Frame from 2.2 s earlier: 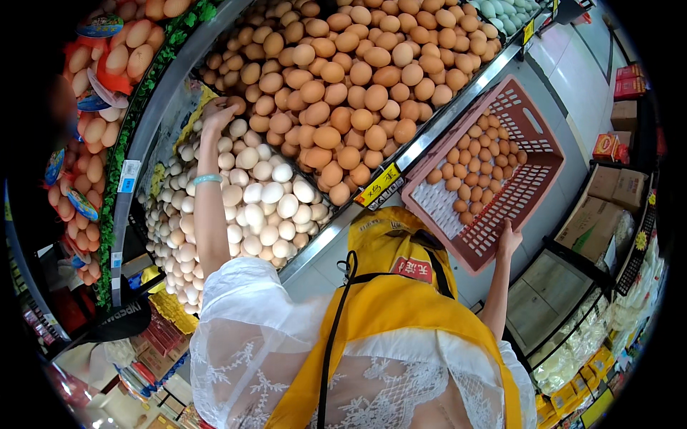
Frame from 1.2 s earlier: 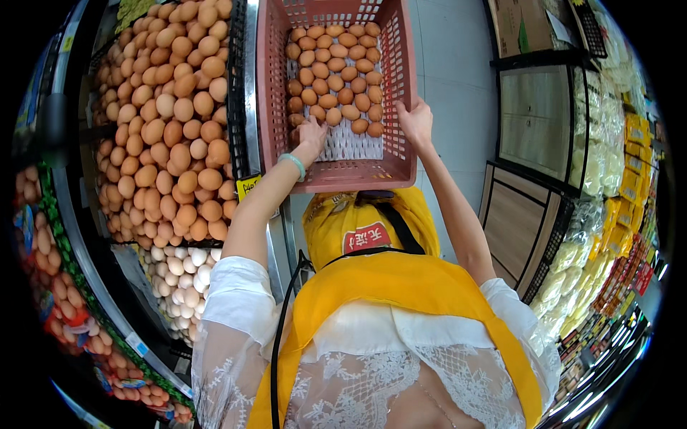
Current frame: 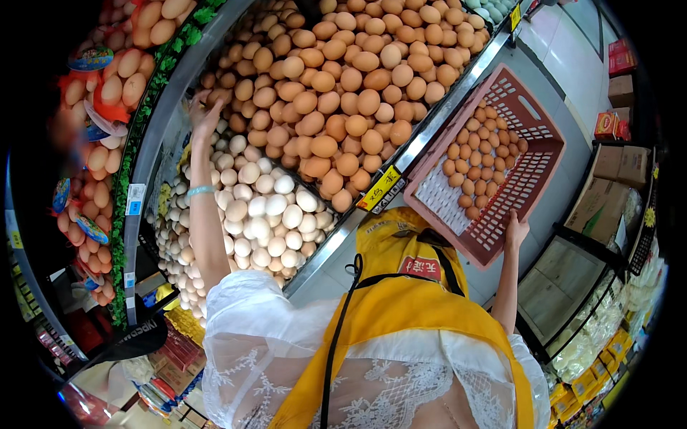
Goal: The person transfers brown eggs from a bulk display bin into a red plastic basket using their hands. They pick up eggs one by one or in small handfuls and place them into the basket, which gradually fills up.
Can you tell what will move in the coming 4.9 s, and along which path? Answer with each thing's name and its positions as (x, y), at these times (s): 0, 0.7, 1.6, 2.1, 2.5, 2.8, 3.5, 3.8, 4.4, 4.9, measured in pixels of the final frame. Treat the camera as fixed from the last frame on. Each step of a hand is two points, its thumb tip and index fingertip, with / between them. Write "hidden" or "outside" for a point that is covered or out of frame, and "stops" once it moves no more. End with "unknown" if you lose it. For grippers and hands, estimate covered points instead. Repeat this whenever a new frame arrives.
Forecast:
brown egg: hidden (430, 190) (417, 181) (280, 108) (221, 110) (220, 112) (197, 97) (196, 103) hidden hidden
left hand: (220, 99)/(211, 91) (322, 79)/(315, 67) (423, 199)/(424, 195) (292, 113)/(273, 106) (224, 111)/(217, 113) (212, 108)/(213, 115) (204, 93)/(198, 98) (195, 99)/(193, 103) (453, 218)/(463, 210) (461, 206)/(466, 202)

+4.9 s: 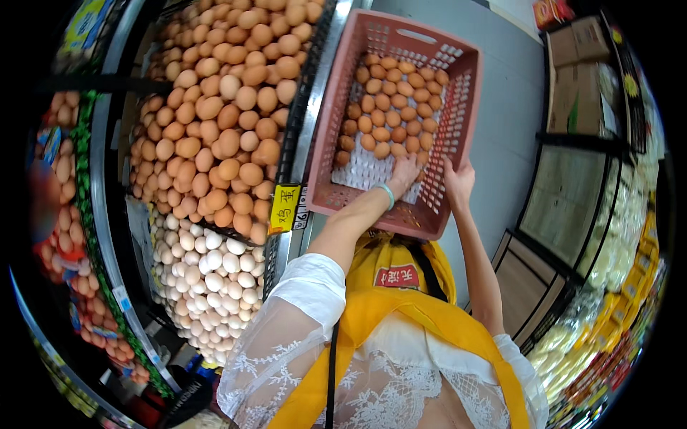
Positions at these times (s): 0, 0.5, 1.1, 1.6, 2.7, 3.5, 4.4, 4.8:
red plastic basket: (395, 122) (402, 118) (413, 118) (408, 119) (398, 121) (402, 118) (392, 120) (393, 121)
brown egg: (421, 158) (288, 172) (142, 180) hidden hidden hidden hidden hidden
brown egg: hidden (397, 151) (397, 151) (397, 151) (400, 151) (194, 77) hidden hidden
left hand: (411, 169)/(415, 162) (305, 181)/(287, 157) (125, 182)/(130, 170) (133, 169)/(129, 170) (392, 162)/(395, 147) (204, 80)/(186, 72) (349, 163)/(352, 160) (349, 171)/(353, 164)
right hand: (448, 155)/(453, 154) (457, 153)/(458, 151) (463, 152)/(465, 153) (460, 155)/(464, 154) (451, 156)/(456, 156) (455, 153)/(460, 152) (444, 155)/(451, 158) (447, 156)/(452, 156)

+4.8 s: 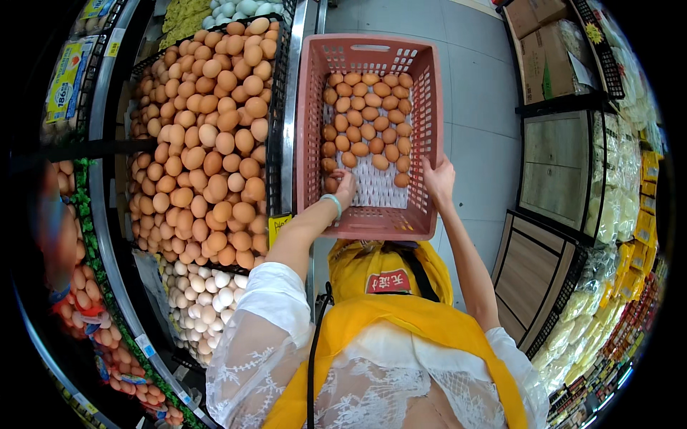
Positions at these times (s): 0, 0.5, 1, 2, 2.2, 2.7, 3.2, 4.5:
brown egg: (334, 181) (195, 91) (178, 103) hidden hidden hidden hidden hidden
brown egg: (380, 162) (380, 162) (380, 162) (379, 161) (327, 127) (161, 101) hidden hidden
brown egg: (328, 164) (328, 164) (328, 164) (328, 164) (328, 164) (328, 164) (328, 164) (248, 165)
left hand: (340, 191)/(342, 183) (216, 94)/(196, 87) (187, 97)/(171, 94) (378, 170)/(356, 157) (339, 133)/(317, 126) (169, 92)/(153, 109) (213, 70)/(198, 68) (266, 166)/(246, 161)

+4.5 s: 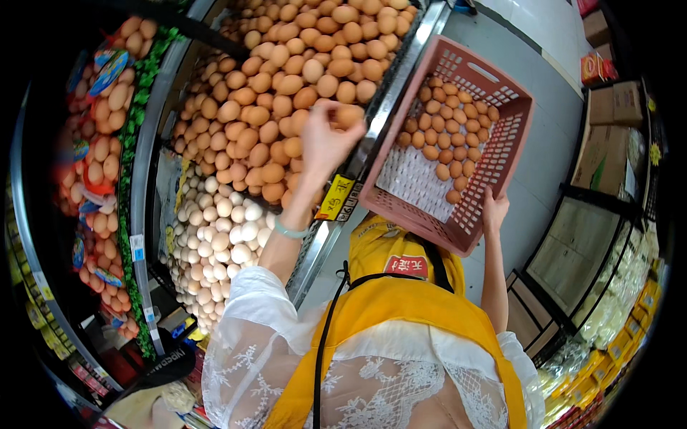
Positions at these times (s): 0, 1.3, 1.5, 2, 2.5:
brown egg: (346, 116) (255, 191) (253, 191) hidden hidden
left hand: (364, 125)/(344, 111) (262, 194)/(247, 188) (254, 182)/(236, 178) (444, 201)/(450, 194) (451, 199)/(450, 176)

